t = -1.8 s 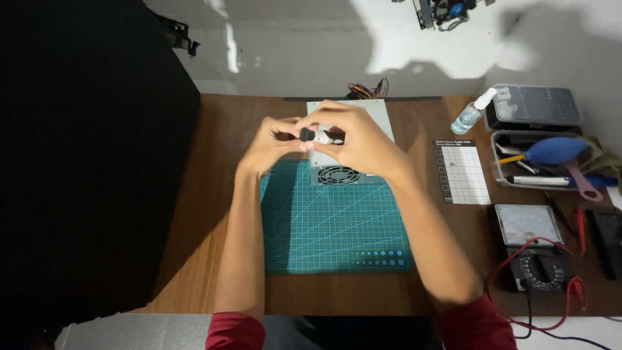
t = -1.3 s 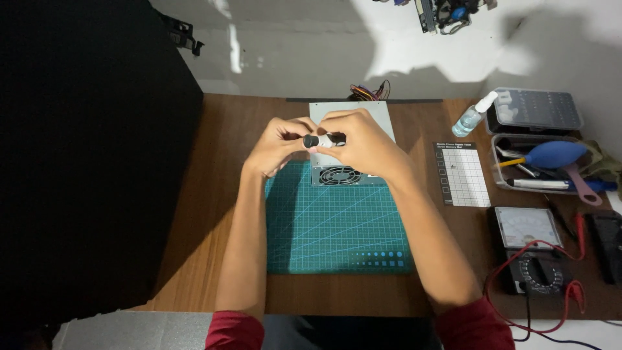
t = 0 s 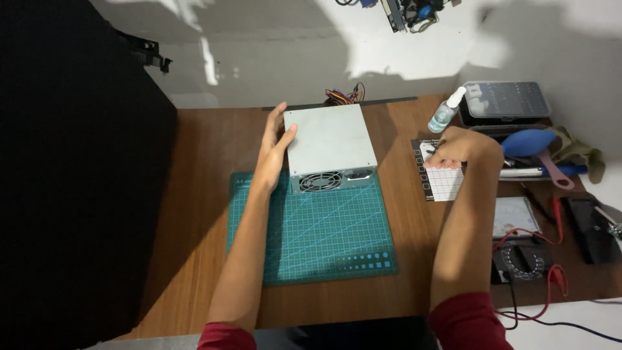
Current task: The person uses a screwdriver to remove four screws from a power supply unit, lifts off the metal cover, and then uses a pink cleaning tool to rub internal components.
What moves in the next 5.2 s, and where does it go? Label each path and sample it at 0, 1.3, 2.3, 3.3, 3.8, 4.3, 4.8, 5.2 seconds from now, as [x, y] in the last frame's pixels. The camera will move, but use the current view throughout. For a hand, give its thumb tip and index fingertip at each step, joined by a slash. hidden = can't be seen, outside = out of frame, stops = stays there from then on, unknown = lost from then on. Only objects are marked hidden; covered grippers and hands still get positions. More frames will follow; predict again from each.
black and white screwdriver: [436, 149] [443, 160] [440, 166] stops
gray metal power supply cover: [329, 138] [329, 138] [326, 138] [330, 131] [328, 130] [328, 130] [336, 126] [342, 118]
left hand: [295, 127]/[285, 103] [306, 136]/[283, 99] [293, 134]/[277, 108] [292, 123]/[278, 96] [288, 122]/[275, 90] [283, 120]/[273, 85] [281, 115]/[277, 95] [279, 117]/[279, 96]
right hand: [427, 168]/[436, 167] [430, 159]/[443, 150] [348, 99]/[335, 101] [357, 100]/[353, 95] [353, 95]/[359, 102] [355, 82]/[370, 98] [365, 75]/[379, 92] [376, 67]/[387, 84]

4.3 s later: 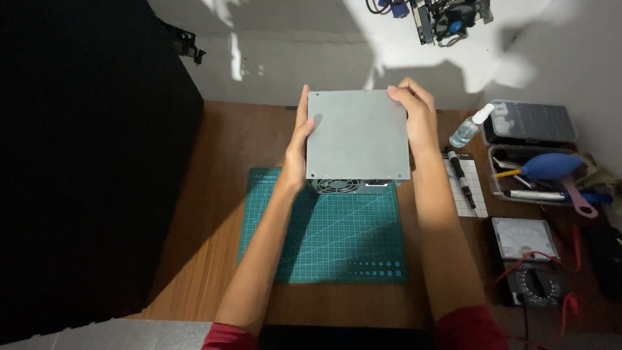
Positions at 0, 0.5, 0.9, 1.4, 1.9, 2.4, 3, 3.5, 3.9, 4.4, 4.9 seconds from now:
gray metal power supply cover: [357, 134] [364, 131] [371, 124] [376, 125] [367, 121] [258, 139] [234, 173] [226, 171] [227, 170] stops
left hand: [314, 120]/[307, 85] [310, 115]/[307, 96] [308, 117]/[309, 97] [306, 108]/[305, 72] [290, 70]/[302, 34] [142, 60]/[183, 99] [174, 115]/[176, 151] [182, 116]/[195, 142] [192, 120]/[203, 144] [208, 123]/[214, 143] [223, 120]/[226, 135]
right hand: [387, 90]/[400, 107] [400, 84]/[411, 102] [411, 77]/[421, 95] [432, 63]/[434, 85] [455, 74]/[448, 81] [326, 116]/[331, 103] [279, 134]/[282, 155] [265, 151]/[258, 128] [272, 155]/[265, 130] [263, 163]/[254, 139] [265, 168]/[261, 154]

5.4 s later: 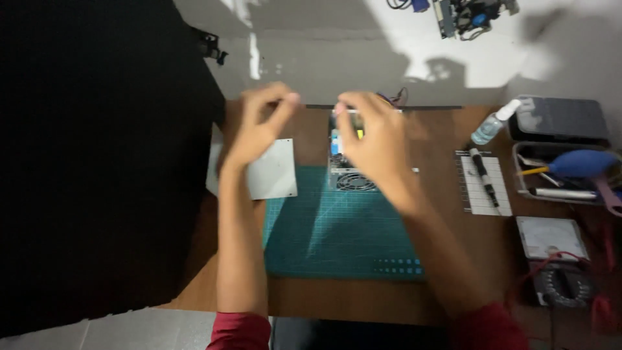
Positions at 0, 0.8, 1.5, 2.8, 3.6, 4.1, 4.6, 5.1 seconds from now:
power supply unit body: [365, 152] [368, 151] [368, 154] [378, 163] [383, 171] [385, 174] [379, 173] [377, 172]
left hand: [299, 95]/[300, 102] [335, 118]/[339, 108] [343, 120]/[335, 124] [352, 140]/[341, 143] [350, 166]/[336, 179] [369, 146]/[342, 179] [340, 104]/[358, 105] [344, 120]/[367, 130]
right hand: [339, 106]/[338, 101] [389, 117]/[387, 112] [390, 137]/[409, 143] [401, 132]/[415, 153] [398, 122]/[399, 138] [394, 119]/[400, 143] [395, 123]/[401, 143] [393, 119]/[394, 144]

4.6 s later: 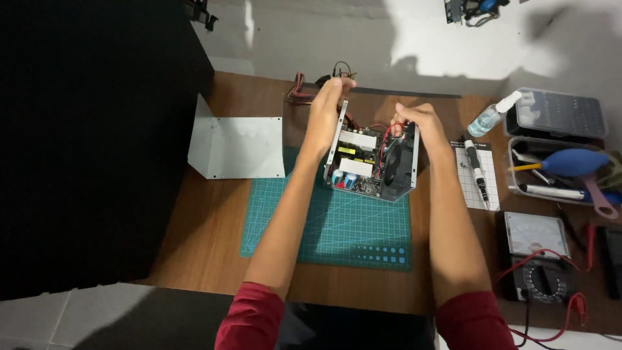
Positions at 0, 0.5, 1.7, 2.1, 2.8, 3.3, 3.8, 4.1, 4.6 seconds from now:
pink cleaning brush: [598, 197] [598, 197] [598, 197] [598, 197] [598, 197] [592, 190] [588, 183] [593, 180] [620, 178]
left hand: [337, 82]/[356, 84] [339, 98]/[363, 111] [365, 104]/[361, 119] [379, 106]/[377, 120] [496, 92]/[488, 104] [543, 156]/[558, 156] [570, 187]/[589, 178] [569, 185]/[590, 176] [592, 184]/[607, 186]
right hand: [393, 107]/[397, 128] [391, 102]/[390, 129] [380, 117]/[382, 128] [405, 108]/[400, 112] [514, 87]/[515, 90] [595, 158]/[600, 151] [582, 187]/[583, 177] [596, 188]/[593, 173] outside

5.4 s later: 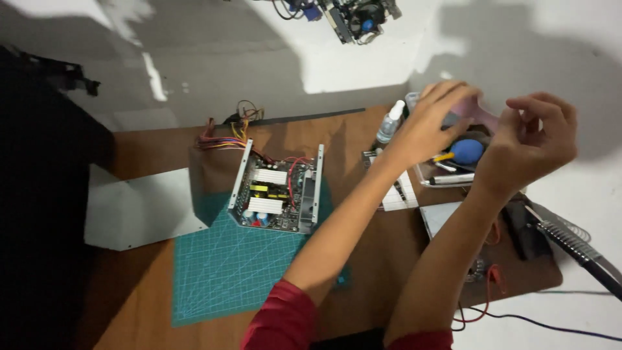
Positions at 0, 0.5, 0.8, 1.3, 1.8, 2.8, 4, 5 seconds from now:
pink cleaning brush: [478, 113] [377, 84] [294, 105] [268, 139] [269, 156] [270, 161] [283, 147] [277, 149]
left hand: [471, 117]/[481, 96] [378, 88]/[382, 65] [303, 102]/[302, 91] [258, 111]/[265, 109] [238, 129]/[260, 129] [236, 152]/[262, 151] [229, 147]/[253, 149] [236, 147]/[257, 153]
right hand: [514, 117]/[508, 104] [419, 79]/[418, 75] [314, 122]/[311, 105] [286, 149]/[277, 132] [279, 155]/[273, 146] [272, 166]/[274, 160] [292, 145]/[293, 143] [288, 148]/[285, 146]

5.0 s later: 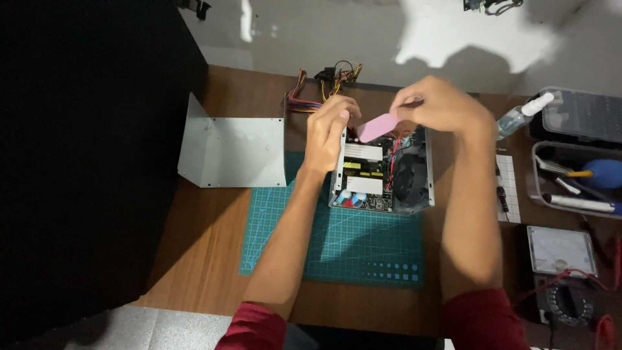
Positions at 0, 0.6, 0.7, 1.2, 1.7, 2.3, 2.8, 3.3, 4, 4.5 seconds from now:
pink cleaning brush: [391, 120] [381, 126] [394, 125] [398, 122] [397, 115] [380, 123] [378, 140] [389, 142] [380, 140] [384, 139]
right hand: [394, 121]/[388, 118] [381, 130]/[383, 128] [394, 127]/[394, 122] [403, 122]/[401, 118] [412, 119]/[401, 113] [379, 127]/[377, 126] [375, 138]/[379, 135] [406, 134]/[390, 139] [404, 131]/[378, 134] [402, 135]/[381, 134]

